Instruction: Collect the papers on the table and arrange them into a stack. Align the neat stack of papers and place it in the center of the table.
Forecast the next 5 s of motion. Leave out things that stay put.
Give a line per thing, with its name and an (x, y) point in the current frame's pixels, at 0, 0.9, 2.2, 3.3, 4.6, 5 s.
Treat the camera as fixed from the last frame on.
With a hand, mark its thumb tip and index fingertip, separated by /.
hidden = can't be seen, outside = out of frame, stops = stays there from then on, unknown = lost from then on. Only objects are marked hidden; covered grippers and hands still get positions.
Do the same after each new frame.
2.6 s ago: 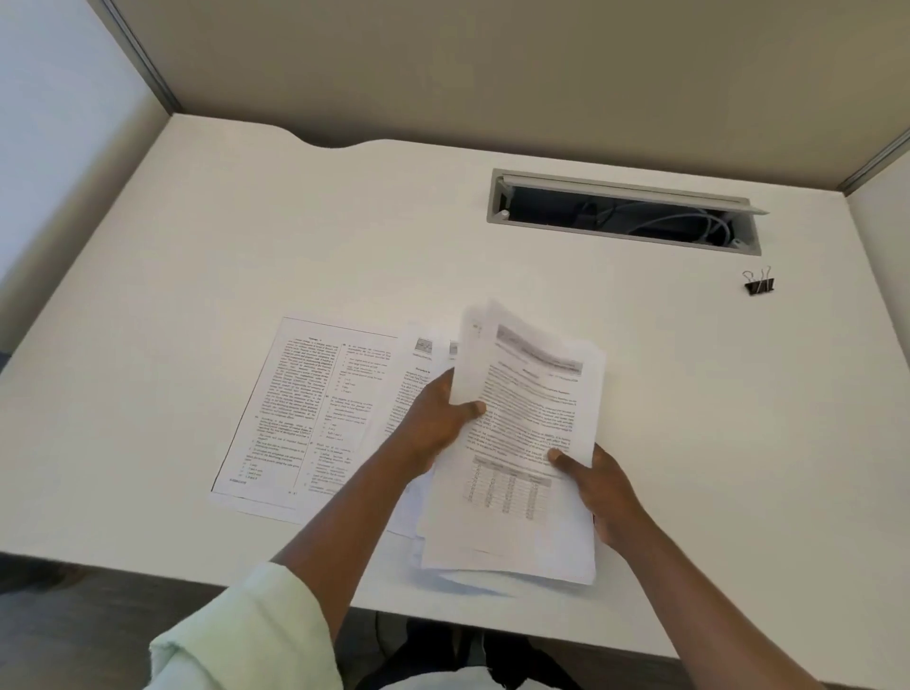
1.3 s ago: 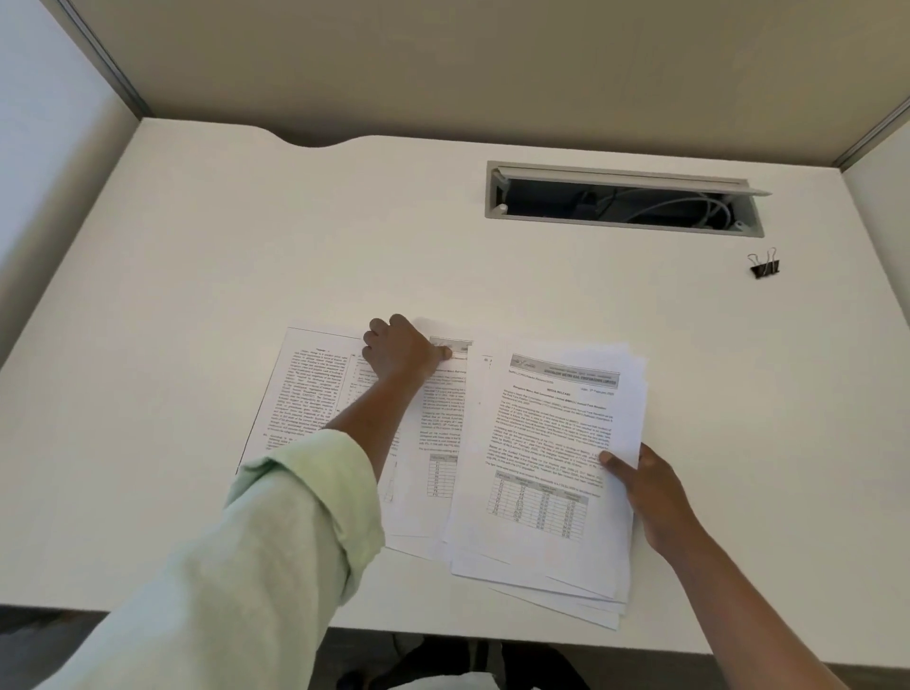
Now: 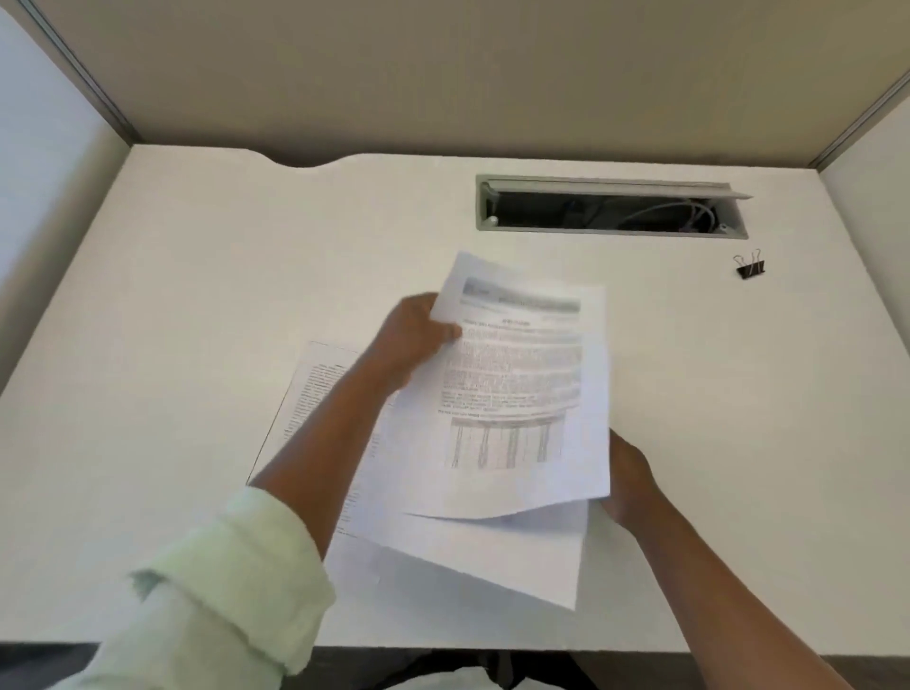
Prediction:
stack of printed papers: (491, 529) (510, 451) (462, 455) (470, 452) (481, 347) (482, 360)
two-column printed sheet: (309, 401) (344, 454) hidden hidden hidden hidden
left hand: (455, 338)/(459, 317) (340, 419)/(259, 398) (414, 416)/(412, 403) (410, 434)/(401, 416) (402, 363)/(391, 324) (413, 348)/(413, 342)
right hand: (578, 417)/(563, 417) (562, 441)/(559, 429) (517, 446)/(517, 420) (529, 436)/(519, 421) (547, 363)/(554, 330) (545, 349)/(549, 356)

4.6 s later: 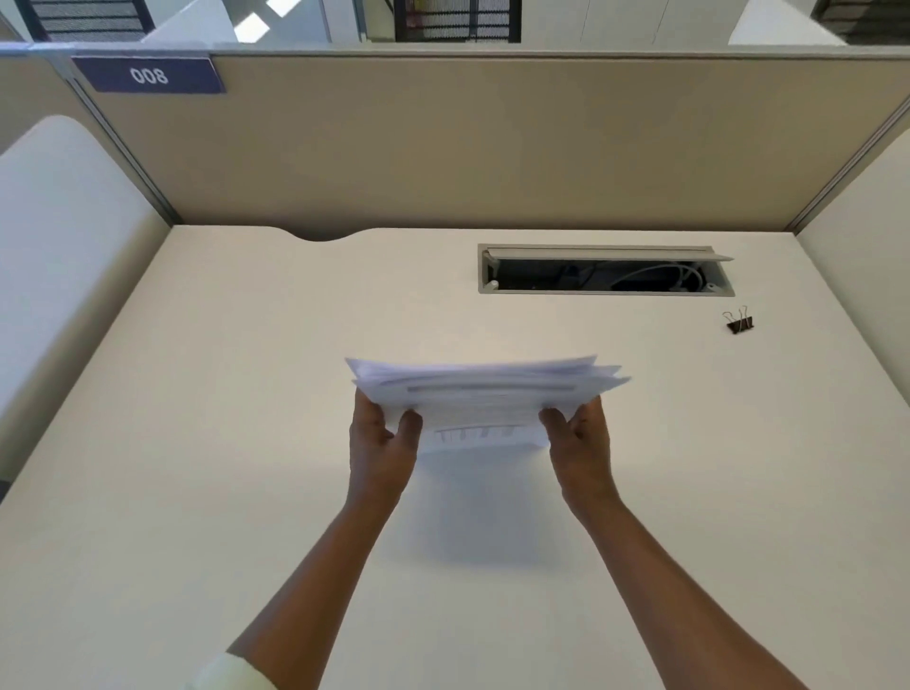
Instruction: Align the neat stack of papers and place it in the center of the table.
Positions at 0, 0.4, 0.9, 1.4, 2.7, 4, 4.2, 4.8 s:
stack of printed papers: (483, 403) (484, 415) (484, 388) (494, 403) (482, 417) (481, 426) (483, 434) (481, 441)
left hand: (409, 419)/(399, 382) (419, 404)/(420, 398) (418, 419)/(420, 395) (430, 334)/(450, 335) (372, 426)/(379, 410) (426, 487)/(382, 429) (426, 510)/(390, 452) (420, 472)/(378, 450)
right hand: (546, 417)/(551, 385) (543, 403)/(547, 410) (537, 411)/(536, 388) (554, 361)/(541, 361) (582, 429)/(574, 405) (566, 437)/(560, 429) (566, 448)/(559, 441) (568, 460)/(559, 450)

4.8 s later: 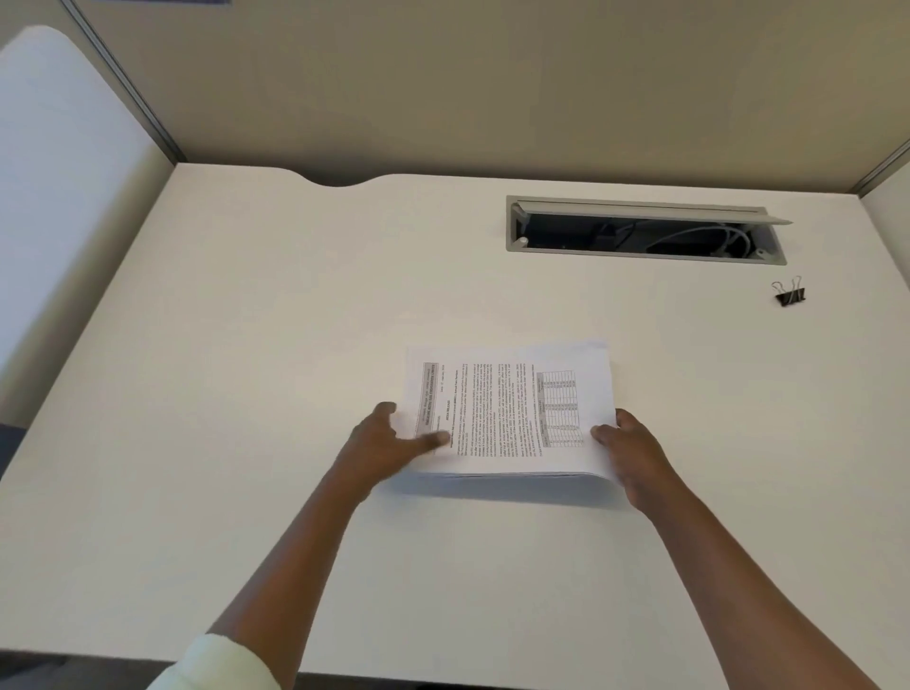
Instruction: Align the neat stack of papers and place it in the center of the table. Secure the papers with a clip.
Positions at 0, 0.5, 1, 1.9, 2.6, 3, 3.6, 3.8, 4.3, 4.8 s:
stack of printed papers: (506, 410) (529, 396) (534, 389) (511, 392) (563, 440) (588, 456) (595, 446) (591, 445) (600, 450) (591, 485)
black binder clip: (791, 296) (791, 296) (791, 296) (791, 296) (791, 296) (791, 296) (795, 287) (784, 294) (728, 308) (632, 345)
left hand: (444, 440)/(398, 414) (424, 361)/(414, 327) (468, 331)/(442, 286) (438, 325)/(464, 319) (497, 347)/(504, 355) (522, 372)/(532, 378) (546, 362)/(551, 361) (542, 361)/(547, 362) (552, 362)/(555, 363) (576, 379)/(579, 383)
right hand: (596, 433)/(587, 422) (595, 465)/(594, 450) (603, 496)/(580, 461) (627, 381)/(683, 364) (607, 370)/(606, 363) (705, 337)/(712, 342) (780, 281)/(787, 284) (780, 278)/(789, 292) (728, 290)/(735, 287) (628, 349)/(637, 336)

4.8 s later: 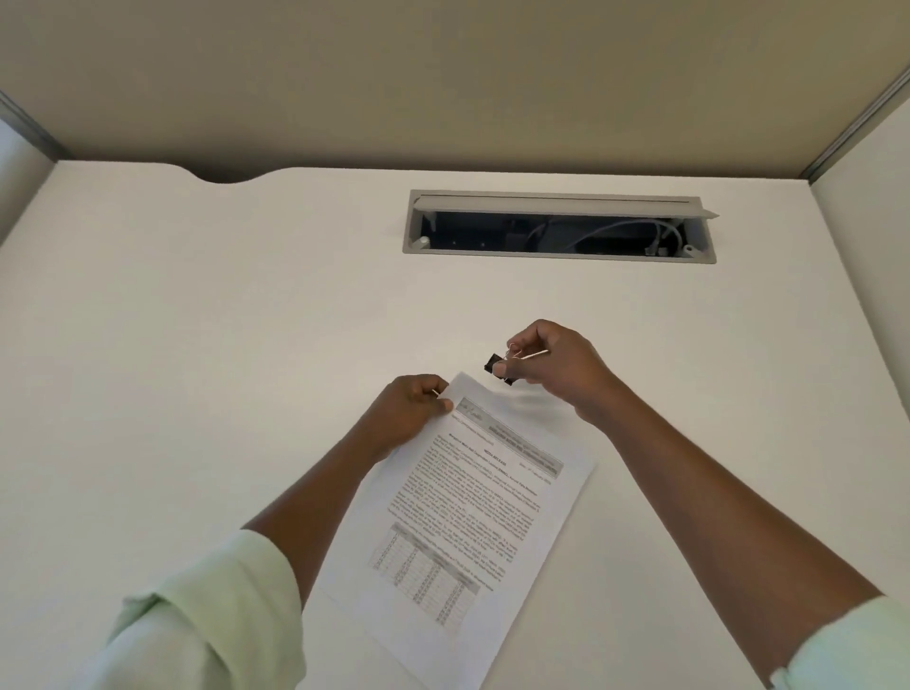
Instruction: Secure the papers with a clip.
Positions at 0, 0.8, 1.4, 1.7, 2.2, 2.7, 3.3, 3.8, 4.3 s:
stack of printed papers: (455, 526) (450, 535) (452, 534) (451, 536) (452, 533) (429, 479) (353, 353) (292, 302) (286, 286)
black binder clip: (502, 367) (470, 391) (469, 388) (475, 386) (465, 387) (379, 348) (288, 244) (231, 215) (227, 201)
left hand: (451, 403)/(454, 408) (451, 402)/(463, 394) (451, 401)/(449, 400) (447, 404)/(447, 402) (447, 402)/(447, 399) (377, 379)/(375, 370) (288, 423)/(289, 404) (277, 378)/(235, 331) (259, 359)/(240, 317)
right hand: (496, 372)/(513, 355) (467, 393)/(490, 383) (463, 392)/(483, 374) (471, 385)/(493, 374) (459, 392)/(478, 370) (525, 391)/(509, 402) (407, 367)/(400, 347) (344, 345)/(364, 306) (298, 361)/(344, 311)

